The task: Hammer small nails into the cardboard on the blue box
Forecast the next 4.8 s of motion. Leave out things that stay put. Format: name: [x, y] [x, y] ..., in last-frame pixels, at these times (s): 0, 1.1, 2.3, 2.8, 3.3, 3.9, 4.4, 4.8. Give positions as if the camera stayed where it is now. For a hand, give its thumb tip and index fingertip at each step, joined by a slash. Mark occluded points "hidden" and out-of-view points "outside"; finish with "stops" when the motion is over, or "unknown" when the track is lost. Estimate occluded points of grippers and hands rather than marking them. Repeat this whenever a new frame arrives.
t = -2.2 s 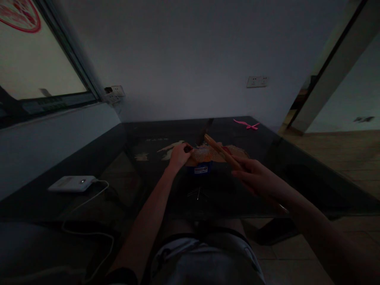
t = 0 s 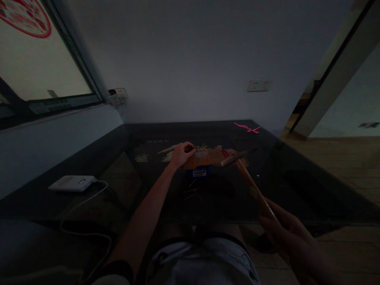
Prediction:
hammer with wooden handle: [256, 192] [221, 158] [222, 162] [225, 160] [224, 159] [222, 162] [218, 161] [218, 162]
right hand: [260, 215]/[252, 194] [221, 169]/[213, 160] [223, 174]/[215, 165] [224, 173]/[215, 162] [224, 173]/[215, 163] [222, 175]/[213, 165] [221, 173]/[212, 164] [222, 172]/[212, 163]

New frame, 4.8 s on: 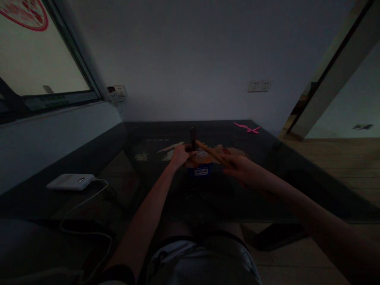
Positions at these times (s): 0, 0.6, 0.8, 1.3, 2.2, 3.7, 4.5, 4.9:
hammer with wooden handle: [221, 160] [226, 157] [229, 160] [260, 181] [257, 197] [254, 197] [252, 196] [251, 185]
small metal nail: hidden hidden hidden [194, 194] [185, 194] [197, 144] [198, 148] [198, 149]
left hand: [196, 152]/[195, 149] [195, 151]/[196, 150] [196, 152]/[196, 149] [192, 156]/[194, 151] [182, 197]/[183, 196] [196, 143]/[195, 142] [198, 147]/[197, 146] [199, 149]/[198, 148]
right hand: [225, 170]/[215, 161] [227, 170]/[217, 157] [229, 173]/[223, 159] [262, 205]/[256, 189] [258, 219]/[253, 203] [254, 219]/[251, 204] [251, 215]/[247, 199] [250, 203]/[246, 187]

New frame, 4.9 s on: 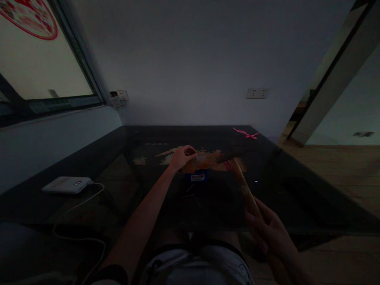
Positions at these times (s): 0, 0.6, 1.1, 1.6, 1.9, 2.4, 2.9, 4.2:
hammer with wooden handle: [247, 192] [224, 157] [225, 157] [226, 156] [225, 160] [226, 159] [226, 161] [225, 163]
right hand: [245, 211]/[242, 194] [227, 170]/[216, 158] [225, 170]/[216, 157] [225, 170]/[216, 157] [226, 173]/[216, 160] [225, 173]/[216, 158] [225, 173]/[215, 159] [224, 175]/[215, 163]

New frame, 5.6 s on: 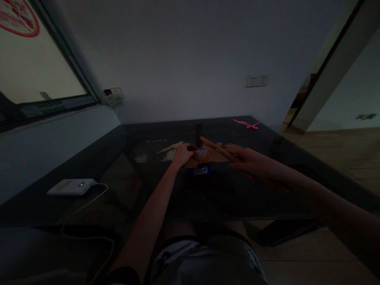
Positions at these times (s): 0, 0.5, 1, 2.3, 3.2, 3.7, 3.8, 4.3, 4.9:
hammer with wooden handle: [229, 155] [227, 152] [228, 151] [226, 153] [225, 154] [237, 154] [243, 155] [265, 174] [271, 187]
left hand: [197, 152]/[197, 149] [197, 151]/[196, 149] [198, 151]/[197, 149] [198, 150]/[196, 149] [198, 151]/[197, 150] [197, 146]/[197, 140] [193, 141]/[193, 137] [191, 158]/[193, 156] [187, 192]/[187, 193]
right hand: [230, 166]/[219, 152] [229, 165]/[218, 153] [229, 164]/[219, 152] [229, 166]/[216, 154] [227, 166]/[214, 153] [239, 169]/[230, 151] [245, 172]/[237, 155] [269, 194]/[262, 177] [275, 213]/[269, 193]

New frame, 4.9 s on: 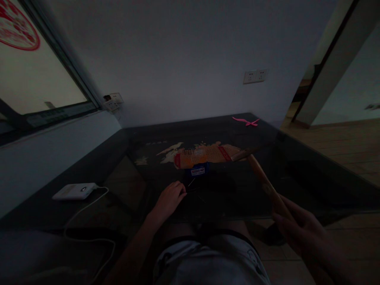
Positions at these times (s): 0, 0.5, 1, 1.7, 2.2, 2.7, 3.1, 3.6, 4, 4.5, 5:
hammer with wooden handle: [267, 186] [264, 191] [264, 192] [259, 191] [253, 183] [229, 147] [224, 147] [223, 148] [222, 150] [222, 155] [223, 157]
small metal nail: [185, 191] [180, 183] [183, 174] [195, 146] [196, 149] [195, 149] [194, 150] stops
left hand: [185, 194]/[185, 195] [177, 183]/[177, 182] [182, 179]/[182, 177] [196, 145]/[194, 144] [197, 149]/[196, 148] stops
right hand: [271, 213]/[267, 192] [267, 210]/[263, 194] [265, 211]/[262, 195] [261, 212]/[256, 195] [255, 202]/[249, 185] [227, 161]/[217, 147] [223, 161]/[214, 149] [223, 162]/[214, 150] [223, 164]/[214, 153] [223, 167]/[213, 154] [224, 167]/[214, 156]

